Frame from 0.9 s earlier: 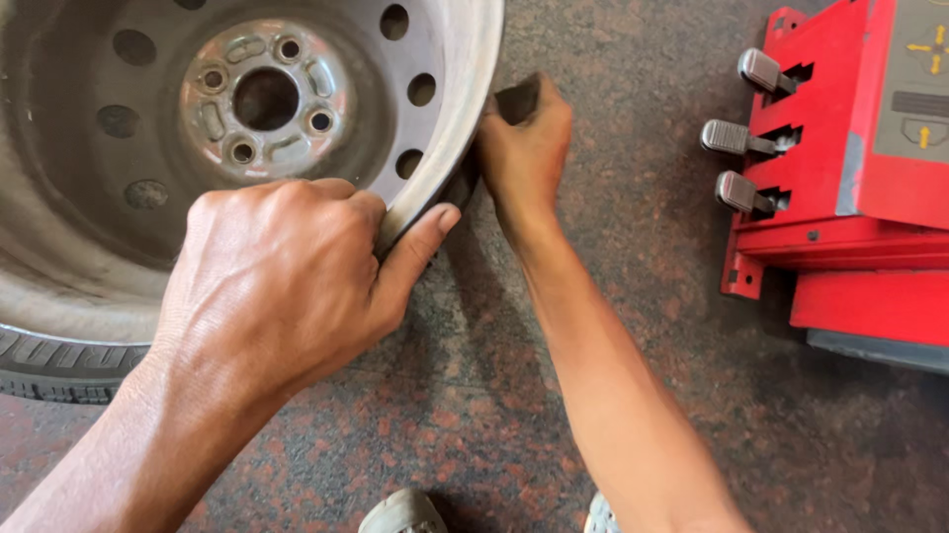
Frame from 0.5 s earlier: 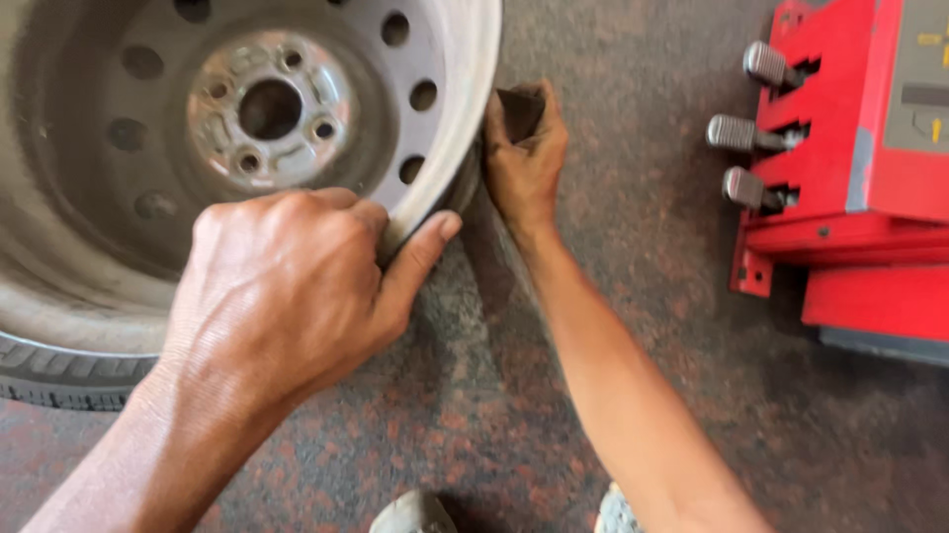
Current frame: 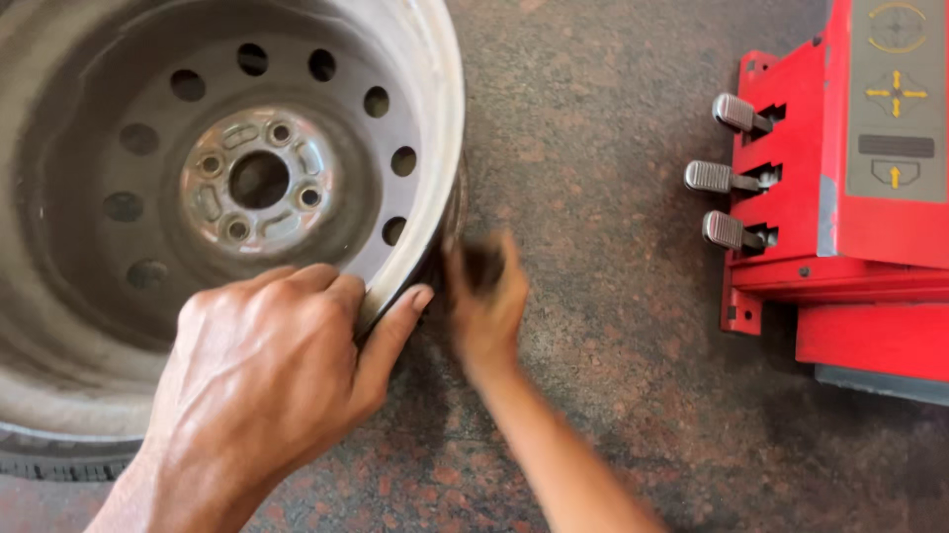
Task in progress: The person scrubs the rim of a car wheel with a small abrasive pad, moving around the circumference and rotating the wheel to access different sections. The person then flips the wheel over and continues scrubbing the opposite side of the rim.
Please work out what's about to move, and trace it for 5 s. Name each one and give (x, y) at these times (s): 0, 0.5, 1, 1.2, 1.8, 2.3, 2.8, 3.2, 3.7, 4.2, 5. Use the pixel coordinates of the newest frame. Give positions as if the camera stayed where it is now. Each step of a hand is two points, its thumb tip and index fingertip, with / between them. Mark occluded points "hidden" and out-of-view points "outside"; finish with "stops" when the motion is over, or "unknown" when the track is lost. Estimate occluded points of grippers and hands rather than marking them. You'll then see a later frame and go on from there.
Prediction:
gray steel wheel rim: (230, 175) (212, 207) (201, 203) (211, 202) (220, 200) (221, 202) (221, 204) (220, 205) (227, 198) (228, 190) (231, 198)
small dark abrasive pad: (482, 266) (480, 248) (475, 252) (478, 114) (483, 185) (480, 137) (481, 215) (485, 217) (481, 143) (484, 230) (478, 154)
left hand: (403, 302)/(330, 336) (336, 346)/(228, 347) (431, 255)/(337, 332) (423, 267)/(329, 350) (427, 273)/(333, 346) (430, 272)/(335, 344) (434, 267)/(335, 339) (429, 267)/(334, 340) (420, 282)/(332, 348) stops
right hand: (451, 218)/(464, 217) (447, 223)/(460, 236) (452, 207)/(472, 190) (451, 146)/(469, 138) (454, 176)/(480, 165) (445, 167)/(471, 158) (450, 182)/(472, 183) (455, 184)/(469, 180) (445, 165)/(455, 157) (452, 179)/(459, 178) (441, 150)/(450, 149)

